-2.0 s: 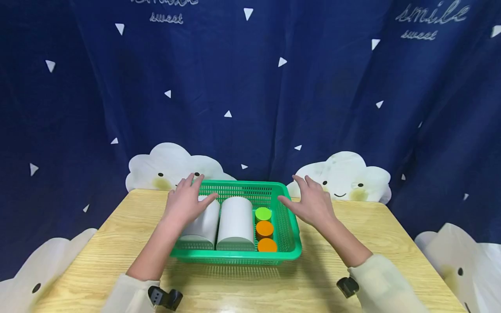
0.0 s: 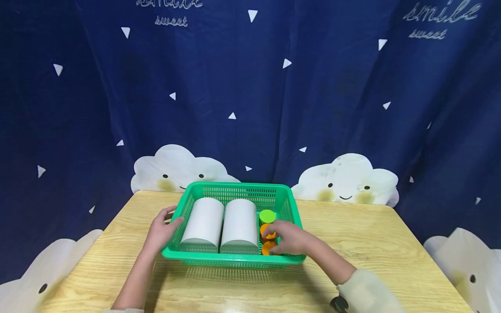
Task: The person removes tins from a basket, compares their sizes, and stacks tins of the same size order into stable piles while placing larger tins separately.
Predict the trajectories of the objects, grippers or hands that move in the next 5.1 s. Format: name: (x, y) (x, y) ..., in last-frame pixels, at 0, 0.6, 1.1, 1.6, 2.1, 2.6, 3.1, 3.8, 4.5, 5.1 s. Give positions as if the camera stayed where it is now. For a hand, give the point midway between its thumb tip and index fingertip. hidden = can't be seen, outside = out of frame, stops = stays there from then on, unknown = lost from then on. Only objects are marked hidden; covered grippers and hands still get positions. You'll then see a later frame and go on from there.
small round orange tin: (268, 249) (268, 249) (268, 249) (268, 247) (271, 237) (278, 229) (290, 217) (306, 211) (319, 214) (322, 222)
right hand: (269, 245) (268, 249) (270, 249) (267, 248) (269, 239) (275, 227) (287, 214) (303, 208) (317, 211) (321, 218)

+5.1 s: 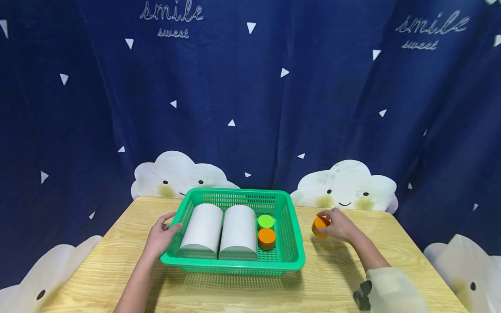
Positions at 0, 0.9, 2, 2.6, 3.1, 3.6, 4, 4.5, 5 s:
small round orange tin: (321, 227) (315, 233) (306, 228) stops
right hand: (319, 224) (314, 230) (306, 224) (304, 224) (307, 220) (308, 213) (304, 211) (292, 214) (277, 223)

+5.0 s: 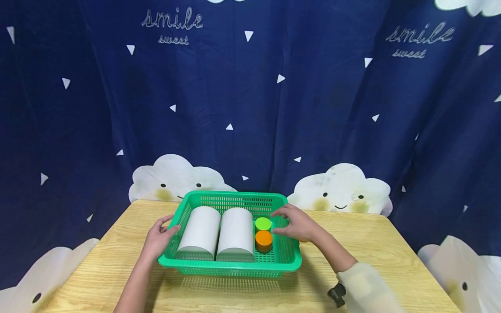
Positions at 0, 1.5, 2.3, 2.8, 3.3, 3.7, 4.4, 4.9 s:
small round orange tin: (264, 242) (264, 242) (261, 242) (260, 244) (262, 239) (265, 234) (271, 226) (277, 220)
right hand: (274, 225) (259, 240) (260, 242) (260, 243) (261, 238) (264, 231) (269, 223) (275, 217)

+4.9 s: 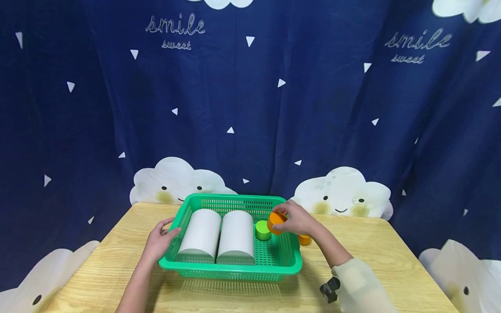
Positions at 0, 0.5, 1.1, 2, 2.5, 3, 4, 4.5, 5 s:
small round orange tin: (277, 223) (286, 219) (299, 219) (310, 224) (308, 225) stops
right hand: (275, 220) (284, 215) (298, 217) (307, 221) (306, 222) (305, 223) (304, 225) (303, 225) (304, 215)

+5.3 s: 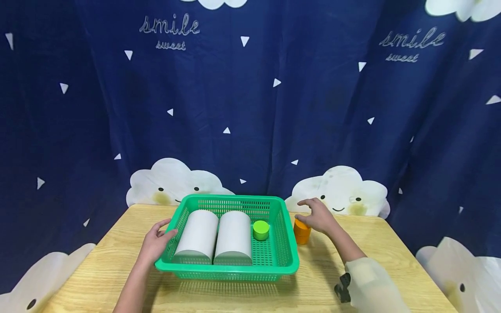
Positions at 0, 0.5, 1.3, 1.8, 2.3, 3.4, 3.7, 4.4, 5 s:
right hand: (299, 210) (294, 208) (274, 212) (263, 220) (258, 226) (259, 228) (259, 230) (260, 227) (262, 221)

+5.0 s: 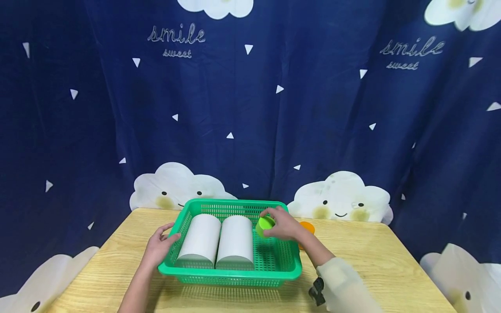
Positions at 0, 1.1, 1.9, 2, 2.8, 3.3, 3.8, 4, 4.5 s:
small round lime green tin: (265, 226) (291, 216) (304, 214) (305, 214) (309, 217) (308, 220) stops
right hand: (265, 225) (291, 214) (302, 213) (303, 213) (308, 217) (307, 219) stops

